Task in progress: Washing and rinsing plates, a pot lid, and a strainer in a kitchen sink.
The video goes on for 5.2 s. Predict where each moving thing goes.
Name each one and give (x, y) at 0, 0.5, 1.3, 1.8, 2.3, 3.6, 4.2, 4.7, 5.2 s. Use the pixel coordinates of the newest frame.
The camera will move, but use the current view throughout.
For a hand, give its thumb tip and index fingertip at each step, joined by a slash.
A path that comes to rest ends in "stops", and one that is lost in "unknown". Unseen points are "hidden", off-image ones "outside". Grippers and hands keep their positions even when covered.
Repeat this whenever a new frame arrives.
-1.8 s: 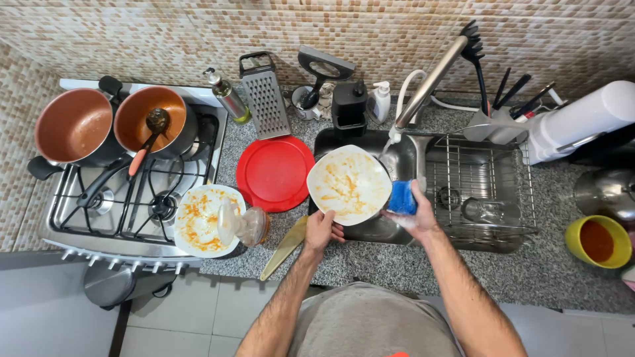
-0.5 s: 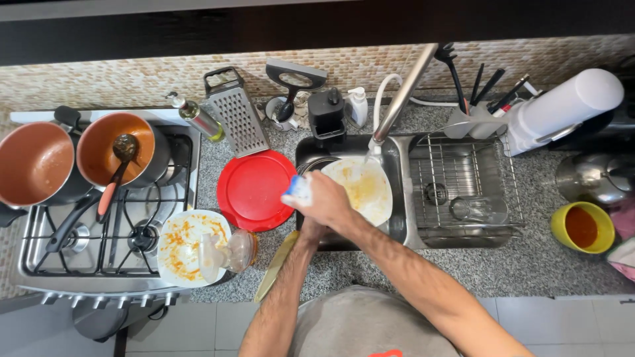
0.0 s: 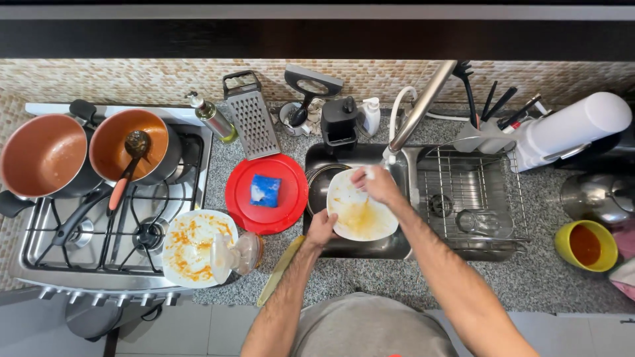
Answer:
white square plate: (362, 206) (363, 203) (375, 211) (381, 210) (376, 208) (376, 211) (384, 209) (368, 203) (364, 220)
left hand: (335, 211)/(337, 210) (334, 213)/(336, 213) (349, 222)/(350, 221) (350, 222)/(353, 221) (348, 218)/(349, 218) (346, 222)/(348, 220) (355, 218)/(357, 216) (339, 213)/(342, 212) (336, 226)/(335, 229)
right hand: (365, 180)/(353, 178) (365, 232)/(356, 214) (359, 238)/(363, 215) (368, 252)/(364, 224) (365, 262)/(364, 230) (369, 254)/(363, 231) (359, 221)/(355, 195) (395, 215)/(395, 196) (393, 228)/(393, 221)

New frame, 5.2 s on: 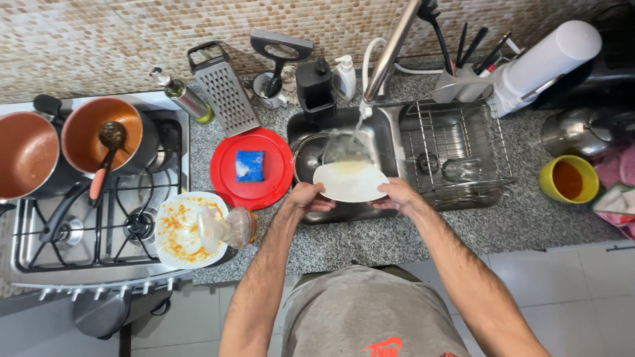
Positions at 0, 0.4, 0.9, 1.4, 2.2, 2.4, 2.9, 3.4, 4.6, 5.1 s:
white square plate: (350, 181) (355, 177) (373, 177) (373, 174) (373, 171) (377, 170) (368, 165) (362, 146) (367, 138) (367, 138)
metal box grater: (224, 92) (224, 92) (216, 76) (212, 84) (212, 152) stops
off-white dishcloth: hidden hidden hidden hidden (230, 84) (230, 84) (229, 80) (238, 15) (365, 162) (374, 246)
left hand: (322, 190)/(323, 193) (311, 168)/(315, 186) (251, 98)/(218, 90) (244, 91)/(192, 62) (205, 113)/(200, 116) (220, 93)/(224, 97) (219, 88)/(221, 95) (211, 38)/(205, 37) (342, 145)/(356, 135) (351, 261)/(357, 254)
right hand: (380, 187)/(380, 180) (385, 185)/(385, 179) (401, 187)/(403, 179) (402, 182)/(403, 175) (403, 180)/(403, 173) (406, 180)/(408, 172) (397, 176)/(400, 165) (381, 163)/(386, 151) (384, 163)/(383, 159) (393, 248)/(396, 239)

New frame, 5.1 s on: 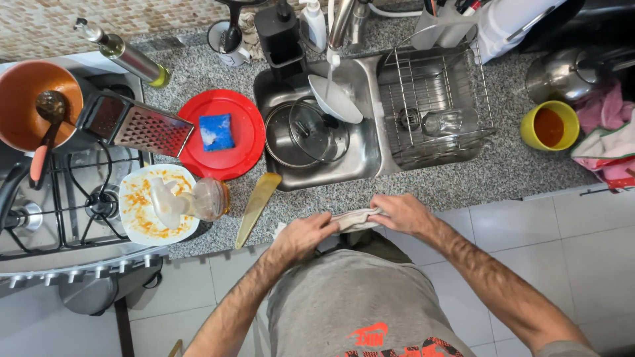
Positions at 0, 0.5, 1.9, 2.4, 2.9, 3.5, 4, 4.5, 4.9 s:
white square plate: (335, 99) (335, 99) (335, 99) (335, 99) (335, 99) (335, 99) (335, 99) (327, 107) (326, 117)
off-white dishcloth: (349, 220) (341, 176) (353, 231) (332, 185) (341, 213) (339, 203) (339, 212) stops
left hand: (328, 234)/(335, 227) (314, 182)/(320, 176) (309, 245)/(304, 243) (296, 203)/(290, 199) (309, 243)/(303, 238) (319, 205)/(310, 186) (313, 218)/(308, 189) (297, 186)/(297, 178) (311, 138)/(311, 144)
right hand: (371, 218)/(374, 208) (360, 168)/(366, 164) (401, 221)/(399, 223) (398, 183)/(402, 181) (386, 225)/(390, 223) (362, 192)/(361, 172) (350, 158)/(353, 159) (339, 133)/(337, 135) (344, 150)/(346, 156)

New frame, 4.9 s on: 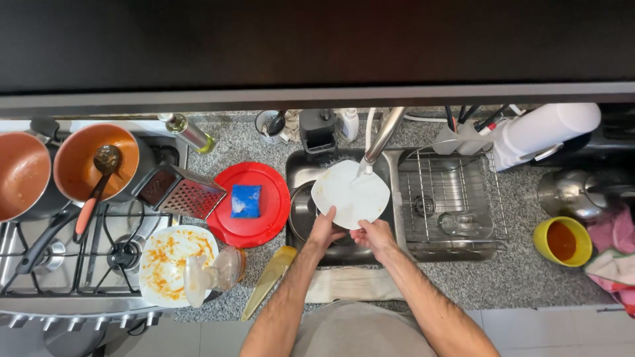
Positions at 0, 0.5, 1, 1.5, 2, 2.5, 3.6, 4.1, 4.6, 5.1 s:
white square plate: (350, 193) (358, 187) (360, 200) (376, 202) (382, 196) (357, 177) (352, 181) (348, 183) (350, 188) (356, 192)
left hand: (331, 205)/(329, 209) (321, 174)/(340, 188) (321, 182)/(341, 201) (335, 180)/(353, 202) (338, 179)/(354, 198) (328, 170)/(337, 177) (324, 171)/(331, 183) (315, 171)/(325, 181) (312, 177)/(331, 191) (315, 178)/(335, 196)
right hand: (361, 221)/(362, 225) (360, 191)/(364, 171) (358, 209)/(364, 179) (356, 207)/(360, 175) (347, 206)/(348, 176) (365, 226)/(361, 199) (376, 227)/(365, 202) (356, 236)/(350, 206) (352, 215)/(361, 184) (352, 211)/(360, 179)

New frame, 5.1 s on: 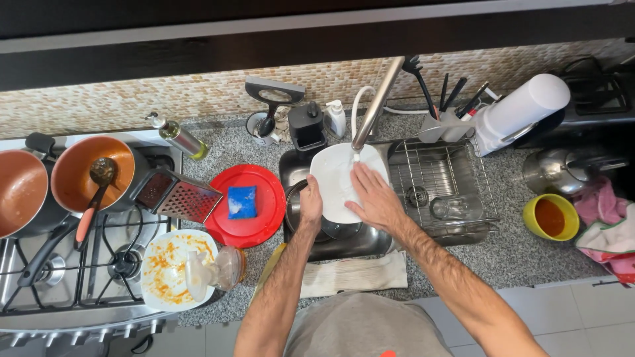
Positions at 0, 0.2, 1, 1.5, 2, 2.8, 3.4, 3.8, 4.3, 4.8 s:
white square plate: (348, 182) (360, 185) (362, 190) (359, 192) (357, 189) (337, 230) (351, 240) (349, 241) (346, 233) (361, 205)
blue sponge: (242, 202) (242, 202) (242, 202) (242, 202) (242, 202) (235, 204) (357, 238) (344, 208) (351, 203) (393, 192)
left hand: (308, 174)/(330, 191) (314, 175)/(337, 193) (310, 169)/(340, 192) (311, 168)/(340, 192) (312, 168)/(336, 189) (313, 246)/(303, 232) (325, 225)/(327, 227) (331, 236)/(326, 232) (329, 217)/(329, 216) (339, 189)/(339, 179)
right hand: (346, 203)/(352, 173) (336, 201)/(334, 170) (343, 201)/(330, 174) (348, 200)/(338, 170) (340, 211)/(328, 180) (237, 209)/(235, 176) (353, 255)/(353, 236) (344, 216)/(345, 195) (348, 209)/(350, 189) (375, 191)/(385, 192)

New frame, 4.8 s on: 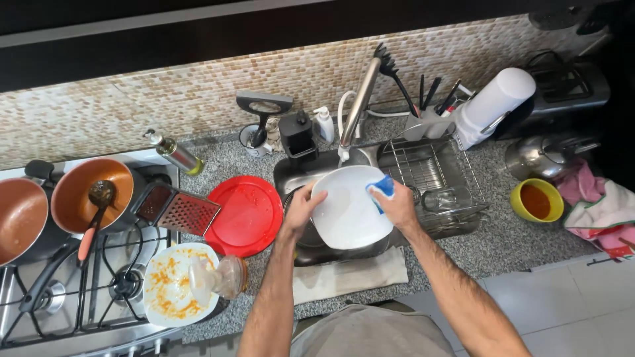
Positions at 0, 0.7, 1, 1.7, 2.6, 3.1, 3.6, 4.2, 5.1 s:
white square plate: (352, 206) (357, 222) (346, 210) (347, 221) (338, 228) (343, 223) (340, 227) (339, 239) (340, 241)
blue sponge: (381, 191) (361, 188) (385, 194) (373, 187) (356, 194) (367, 189) (349, 193) (351, 237) (341, 219)
left hand: (330, 193)/(330, 184) (338, 210)/(338, 202) (331, 203)/(329, 204) (342, 197)/(339, 193) (331, 208)/(337, 199) (328, 198)/(327, 202) (318, 208)/(320, 212) (311, 228)/(318, 236) (308, 231)/(319, 245)
right hand: (365, 193)/(374, 193) (353, 200)/(363, 192) (372, 207)/(371, 194) (361, 196)/(368, 192) (350, 204)/(357, 195) (352, 192)/(362, 193) (342, 205)/(351, 174) (354, 248)/(350, 235) (347, 223)/(348, 215)

